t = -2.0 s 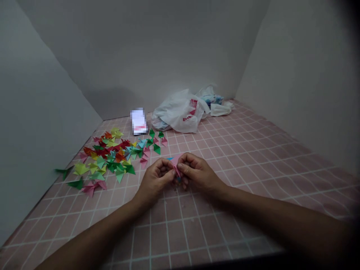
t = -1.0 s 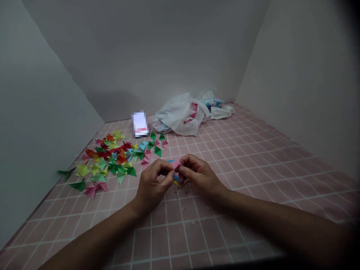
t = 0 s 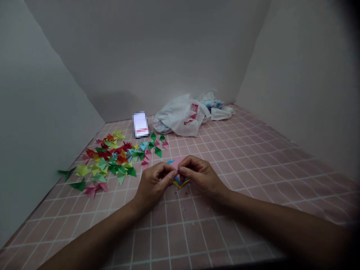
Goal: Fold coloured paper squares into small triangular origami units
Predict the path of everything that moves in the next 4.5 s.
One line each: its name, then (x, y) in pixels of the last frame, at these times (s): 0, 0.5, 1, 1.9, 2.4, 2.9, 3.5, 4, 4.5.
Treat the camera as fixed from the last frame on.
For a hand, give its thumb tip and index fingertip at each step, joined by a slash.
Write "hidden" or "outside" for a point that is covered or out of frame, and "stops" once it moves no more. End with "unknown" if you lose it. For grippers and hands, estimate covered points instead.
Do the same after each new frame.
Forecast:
pink folded origami paper: (178, 171) (177, 171) (174, 174) (173, 176) (172, 175) (174, 176) (153, 204) (153, 152) (158, 149)
left hand: (177, 172)/(175, 177) (177, 168)/(174, 174) (177, 168)/(169, 173) (174, 170)/(171, 179) (171, 165)/(170, 176) (174, 171)/(171, 179) (155, 208)/(155, 219) (155, 151)/(156, 152) (158, 148)/(159, 153)
right hand: (178, 169)/(182, 172) (178, 167)/(183, 175) (174, 174)/(179, 178) (172, 178)/(180, 186) (172, 179)/(179, 187) (174, 175)/(180, 184) (157, 210)/(161, 217) (151, 148)/(159, 152) (157, 149)/(162, 153)

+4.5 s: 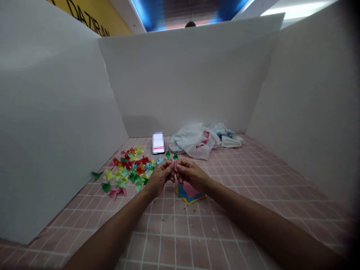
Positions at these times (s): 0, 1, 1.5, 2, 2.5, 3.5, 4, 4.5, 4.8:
right hand: (175, 166)/(177, 170) (174, 168)/(176, 173) (174, 171)/(179, 173) (176, 172)/(178, 174) (174, 173)/(177, 173) (174, 173)/(178, 174) (174, 171)/(178, 173) stops

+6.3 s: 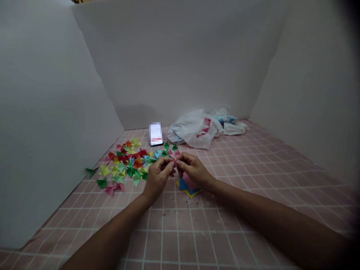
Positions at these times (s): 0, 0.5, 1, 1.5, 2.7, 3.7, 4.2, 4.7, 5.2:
left hand: (175, 162)/(175, 164) (176, 164)/(176, 166) (178, 166)/(177, 170) (181, 167)/(176, 175) (175, 164)/(174, 172) (144, 174)/(145, 176) (146, 184)/(148, 181) (142, 185)/(148, 182) (147, 200)/(151, 186)

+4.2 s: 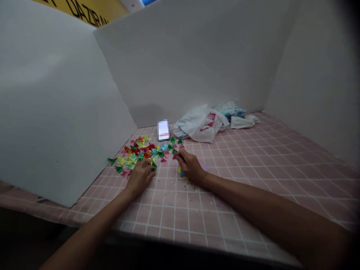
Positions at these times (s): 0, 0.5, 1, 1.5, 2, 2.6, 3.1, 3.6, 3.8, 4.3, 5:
pink folded origami paper: (175, 153) (176, 154) (175, 155) (175, 155) (174, 156) (174, 157) (174, 158) (173, 154) (169, 158) (170, 160) (167, 167)
left hand: (153, 171)/(155, 170) (150, 173)/(155, 171) (154, 184)/(158, 174) (153, 184)/(158, 176) (151, 182)/(154, 174) (154, 169)/(156, 167) (155, 171)/(157, 170) (153, 176)/(156, 173) (156, 171)/(158, 171) (171, 163)/(170, 166) (166, 162)/(167, 171)
right hand: (177, 157)/(176, 160) (177, 158)/(177, 161) (177, 158)/(178, 162) (177, 159)/(177, 161) (177, 159)/(177, 162) (176, 159)/(178, 163) (176, 159)/(177, 163) (174, 156)/(176, 160) (170, 160)/(173, 163) (171, 161)/(174, 164) (170, 167)/(172, 171)

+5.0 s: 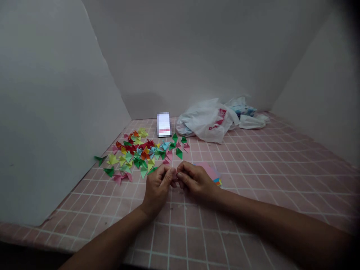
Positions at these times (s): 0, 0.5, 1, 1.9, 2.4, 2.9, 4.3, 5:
pink folded origami paper: (175, 175) (177, 170) (174, 167) (173, 167) (177, 172) stops
left hand: (174, 169)/(174, 179) (176, 169)/(176, 171) (170, 167)/(171, 169) (169, 167)/(169, 166) (172, 168)/(172, 168) (175, 168)/(172, 167) (179, 172)/(176, 172) (175, 171)/(170, 174)
right hand: (177, 174)/(181, 180) (179, 169)/(179, 169) (178, 171)/(178, 169) (179, 168)/(175, 170) (177, 169)/(179, 168) (180, 169)/(181, 172) stops

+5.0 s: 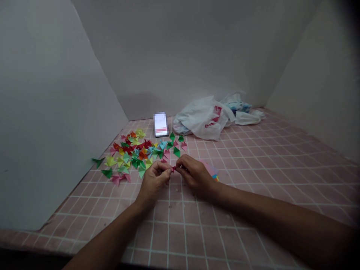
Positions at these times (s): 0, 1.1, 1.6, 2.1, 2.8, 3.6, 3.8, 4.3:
left hand: (172, 170)/(168, 173) (172, 171)/(169, 169) (173, 169)/(173, 170) (171, 167)/(171, 171) (172, 168)/(173, 170) (178, 173)/(171, 162) stops

